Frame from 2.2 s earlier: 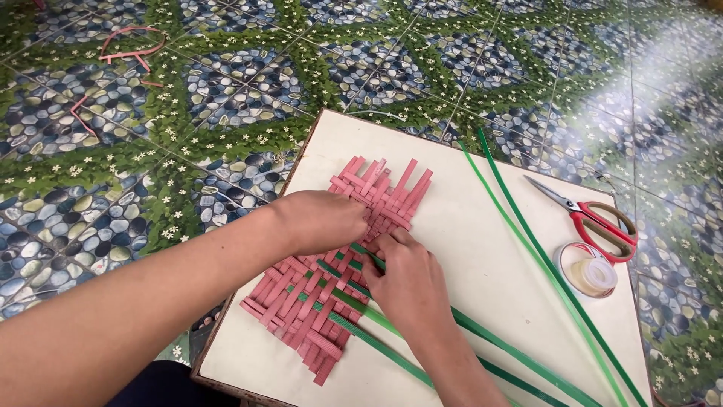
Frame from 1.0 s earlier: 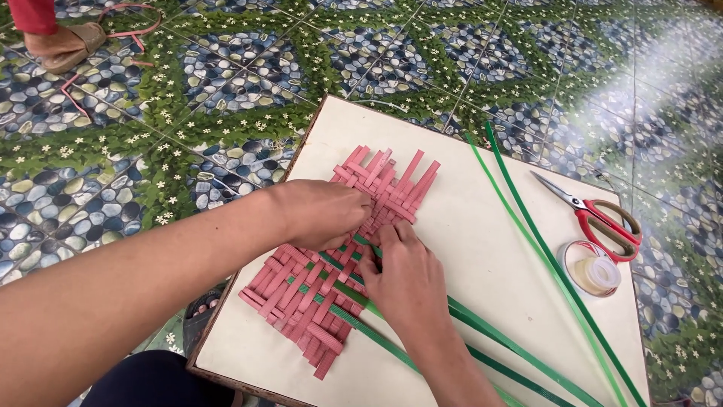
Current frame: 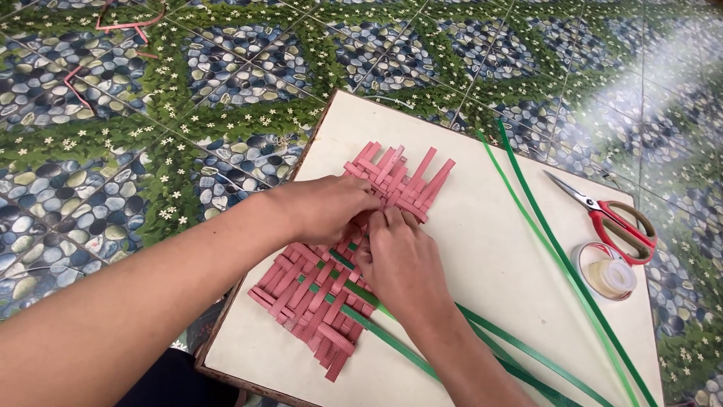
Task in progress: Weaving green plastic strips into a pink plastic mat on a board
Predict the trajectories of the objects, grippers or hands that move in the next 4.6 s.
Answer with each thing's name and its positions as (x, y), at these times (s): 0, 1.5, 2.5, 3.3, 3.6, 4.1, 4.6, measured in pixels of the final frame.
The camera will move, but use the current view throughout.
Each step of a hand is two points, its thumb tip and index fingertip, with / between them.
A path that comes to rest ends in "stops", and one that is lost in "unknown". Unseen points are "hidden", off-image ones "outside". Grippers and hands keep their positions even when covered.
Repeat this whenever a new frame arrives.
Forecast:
medium green plastic strip: (480, 322) (438, 282) (425, 270) (427, 272) (425, 272) (424, 267) (416, 247)
left hand: (348, 225)/(366, 219) (358, 239)/(345, 201) (361, 245)/(351, 223) (361, 244)/(349, 234) (360, 244)/(348, 230) stops
right hand: (370, 248)/(377, 238) (424, 278)/(419, 252) (420, 269)/(408, 262) (415, 268)/(405, 266) (415, 269)/(405, 268) (421, 261)/(415, 267) (421, 248)/(421, 252)

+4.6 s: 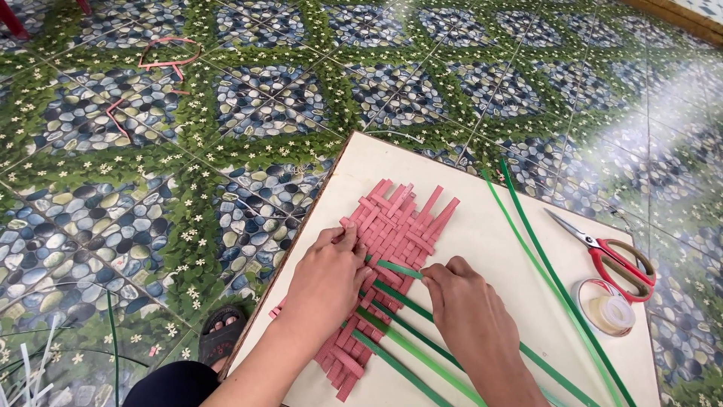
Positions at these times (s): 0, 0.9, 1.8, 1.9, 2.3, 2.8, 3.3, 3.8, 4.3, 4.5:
medium green plastic strip: (423, 277) (438, 296) (434, 297) (434, 296) (441, 291) (439, 291) (443, 295) (437, 301) (426, 294) (425, 293)
left hand: (369, 273)/(361, 255) (360, 264)/(353, 251) (367, 267)/(350, 245) (364, 267)/(350, 249) (368, 270)/(353, 248) (361, 266)/(353, 247) (340, 264)/(347, 247) (339, 262)/(347, 244) (338, 258)/(346, 236) (337, 262)/(351, 241)
right hand: (427, 278)/(427, 283) (425, 293)/(421, 290) (421, 292)/(421, 290) (422, 292)/(422, 291) (428, 284)/(422, 284) (425, 283)/(418, 282) (421, 282)/(414, 284) (416, 288)/(411, 296) stops

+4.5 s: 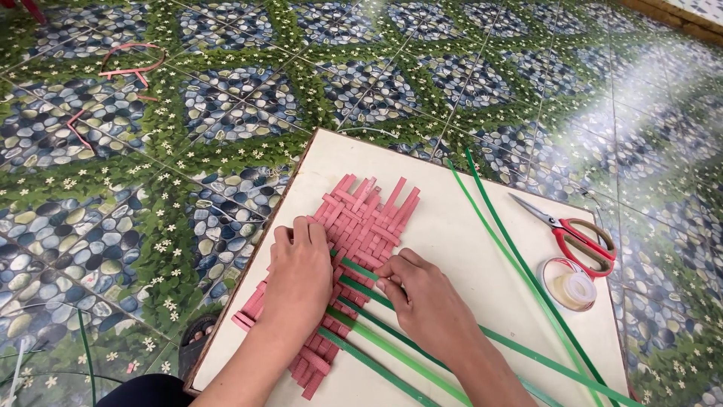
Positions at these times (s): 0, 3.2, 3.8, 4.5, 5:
medium green plastic strip: (390, 284) (366, 271) (372, 273) (368, 270) (363, 264)
left hand: (303, 261)/(316, 238) (299, 253)/(334, 231) (288, 248)/(332, 233) (291, 250)/(337, 225) (309, 254)/(329, 234)
right hand: (381, 279)/(380, 283) (379, 275)/(377, 277) (373, 281)/(376, 274) (364, 274)/(377, 274) (359, 267)/(371, 266)

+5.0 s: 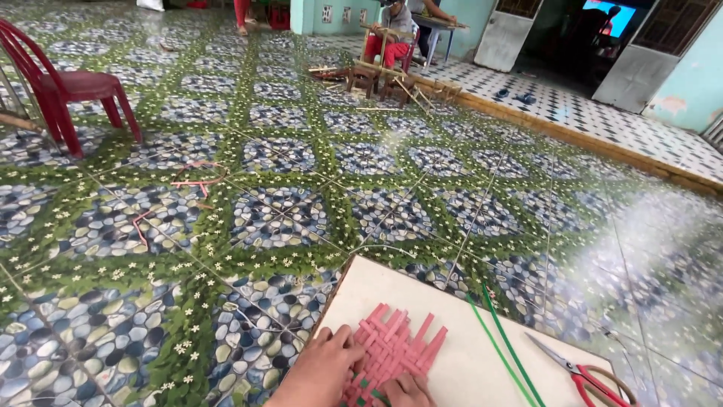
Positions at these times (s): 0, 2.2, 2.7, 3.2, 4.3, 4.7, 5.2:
medium green plastic strip: (382, 398) hidden hidden outside outside stops
left hand: (338, 384)/(357, 364) (357, 368)/(350, 363) (331, 362)/(326, 361) outside/(339, 367) outside/(357, 364) outside/(350, 361) outside/(345, 365)

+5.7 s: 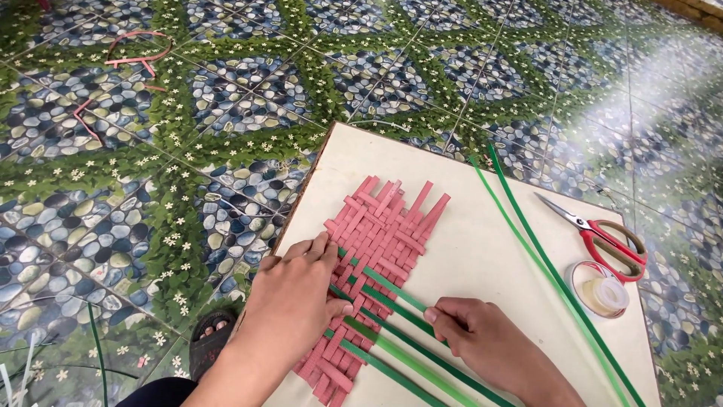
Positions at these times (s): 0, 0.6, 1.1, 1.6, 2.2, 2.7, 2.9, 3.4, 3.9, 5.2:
medium green plastic strip: (424, 309) (446, 322) (442, 319) (439, 314) (437, 313) (436, 313) (433, 311) (426, 310) (434, 314) (452, 317)
left hand: (353, 314)/(332, 247) (350, 304)/(331, 244) (349, 300)/(335, 246) (345, 300)/(344, 254) (361, 297)/(346, 262) (357, 295)/(343, 267) (357, 297)/(344, 269) (365, 299)/(337, 245) (363, 302)/(336, 243) (356, 313)/(335, 237)
right hand: (430, 311)/(454, 343) (450, 326)/(475, 360) (451, 324)/(475, 354) (440, 317)/(473, 350) (439, 313)/(472, 348) (438, 313)/(475, 346) (434, 312)/(467, 348) (426, 311)/(460, 348) (434, 316)/(469, 353) (455, 324)/(451, 329)

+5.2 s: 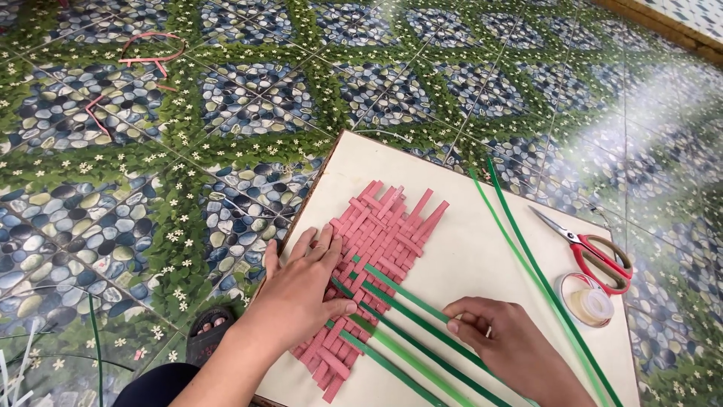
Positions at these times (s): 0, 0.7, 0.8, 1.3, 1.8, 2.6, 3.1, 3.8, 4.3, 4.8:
light green plastic strip: (411, 360) (411, 360) (411, 360) (401, 354) (395, 354) (394, 355) (385, 342) stops
green plastic strip: (399, 375) (399, 375) (399, 375) (399, 375) (399, 375) (399, 375) (390, 367) (391, 365) (392, 359) (393, 358)
left hand: (357, 309)/(340, 238) (356, 305)/(343, 241) (337, 258)/(334, 228) (315, 274)/(305, 265) (307, 275)/(301, 269) (301, 274)/(299, 267) (304, 275)/(301, 265) (306, 275)/(301, 266) (282, 284)/(291, 283) (270, 297)/(300, 314)
right hand: (449, 324)/(445, 330) (448, 326)/(444, 326) (460, 314)/(459, 306) (412, 372)/(424, 374) (394, 362)/(413, 373) (400, 366)/(417, 375) (394, 372)/(419, 375) (382, 366)/(407, 377) (382, 362)/(404, 366) (381, 363)/(407, 368)

